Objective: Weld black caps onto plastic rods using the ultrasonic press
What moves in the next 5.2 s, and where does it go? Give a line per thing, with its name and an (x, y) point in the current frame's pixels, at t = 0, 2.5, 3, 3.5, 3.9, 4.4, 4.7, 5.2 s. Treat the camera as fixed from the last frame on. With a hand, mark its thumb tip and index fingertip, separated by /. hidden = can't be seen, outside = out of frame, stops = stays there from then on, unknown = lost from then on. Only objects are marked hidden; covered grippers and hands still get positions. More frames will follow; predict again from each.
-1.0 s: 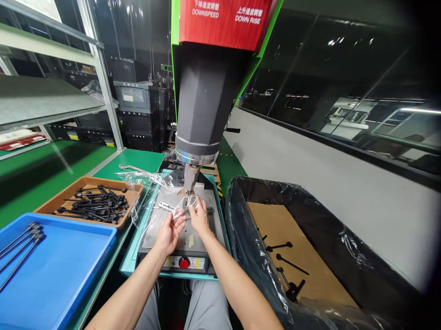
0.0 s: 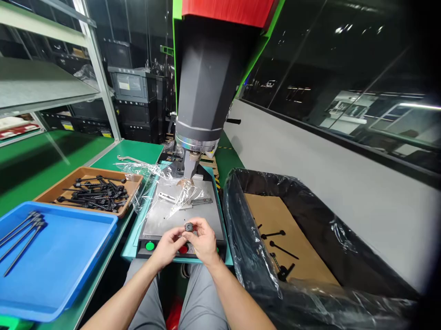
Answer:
black plastic rod with round head: (188, 230) hidden hidden hidden (171, 268) (174, 267) (178, 265) (191, 240)
small black cap: hidden hidden hidden (132, 258) (150, 254) (162, 256) (167, 257) (183, 239)
left hand: (188, 236)/(190, 231) outside unknown

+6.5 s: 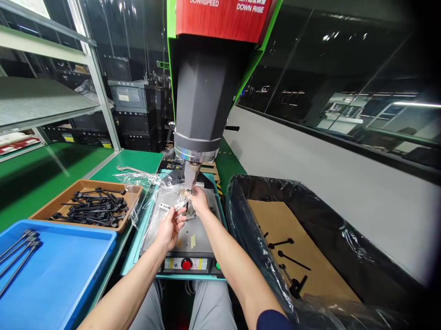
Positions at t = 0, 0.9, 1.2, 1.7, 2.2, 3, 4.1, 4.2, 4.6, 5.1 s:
black plastic rod with round head: (188, 202) (190, 204) (190, 204) (190, 204) (190, 204) (190, 204) (190, 204) (190, 204) (190, 201) (200, 224)
small black cap: (190, 192) (189, 193) (189, 193) (189, 193) hidden hidden hidden hidden (189, 193) (197, 221)
left hand: (175, 207)/(178, 208) (176, 204)/(178, 202) (179, 205)/(180, 204) (171, 254)/(171, 251) (148, 263)/(141, 255) (149, 262)/(140, 253) (174, 206)/(183, 209) (172, 202)/(180, 205) (173, 198)/(178, 196) (178, 203)/(181, 207)
right hand: (186, 192)/(189, 188) (204, 195)/(201, 194) (204, 192)/(198, 195) (218, 223)/(213, 223) (223, 265)/(231, 255) (221, 265)/(232, 255) (196, 222)/(195, 214) (193, 212)/(194, 203) (189, 194)/(188, 188) (193, 224)/(195, 218)

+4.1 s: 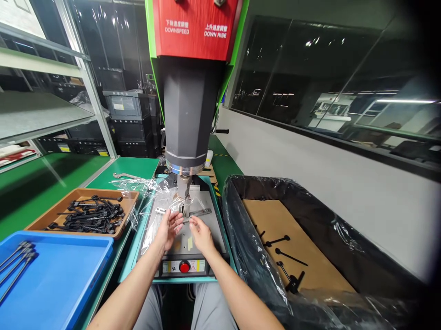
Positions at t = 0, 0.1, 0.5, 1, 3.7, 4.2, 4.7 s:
black plastic rod with round head: (185, 208) (185, 208) (183, 203) (190, 222) hidden hidden hidden
black plastic rod with round head: hidden hidden hidden hidden (4, 298) (50, 273) (91, 251)
small black cap: hidden hidden (184, 196) (191, 222) hidden hidden hidden
clear plastic film: (165, 200) (165, 200) (165, 200) (168, 201) (166, 209) stops
left hand: (170, 209)/(179, 212) (167, 206)/(175, 208) (169, 201)/(173, 199) (173, 206)/(176, 210) outside unknown
right hand: (191, 224)/(190, 216) (189, 214)/(189, 205) (184, 197)/(183, 191) (187, 226)/(190, 219) unknown

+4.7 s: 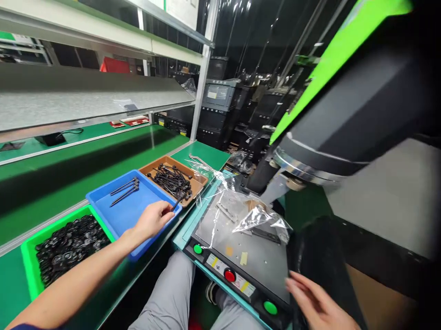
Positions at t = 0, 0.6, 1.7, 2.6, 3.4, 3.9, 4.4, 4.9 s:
black plastic rod with round head: (173, 207) (236, 252) (242, 260) (243, 264) (133, 204) (130, 199) stops
black plastic rod with round head: (125, 195) (125, 195) (125, 195) (125, 195) (125, 195) (128, 192) (146, 185) (240, 248)
left hand: (173, 213)/(170, 214) (237, 264)/(230, 267) (244, 269)/(237, 271) (244, 270)/(236, 270) (137, 205)/(134, 204) (131, 196)/(128, 195) (145, 191)/(144, 192) (241, 252)/(234, 251)

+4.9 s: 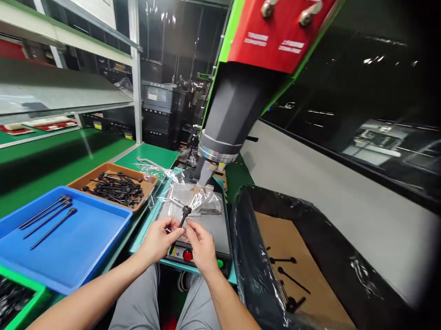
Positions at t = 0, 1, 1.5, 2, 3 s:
black plastic rod with round head: (180, 225) (206, 248) (205, 246) (200, 252) (182, 239)
left hand: (184, 229)/(180, 232) (206, 223)/(205, 218) (205, 226)/(204, 218) (203, 231)/(201, 226) (179, 255)/(172, 261)
right hand: (187, 228)/(183, 223) (206, 234)/(200, 239) (205, 233)/(201, 239) (201, 237)/(197, 243) (181, 230)/(178, 235)

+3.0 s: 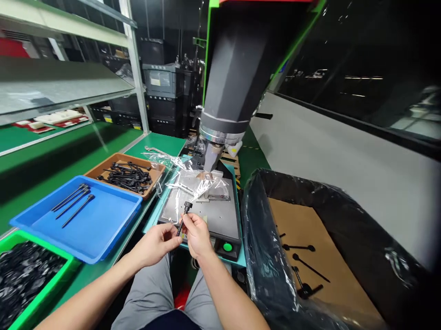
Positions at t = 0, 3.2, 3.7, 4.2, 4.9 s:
small black cap: hidden hidden (151, 245) (167, 236) (179, 238)

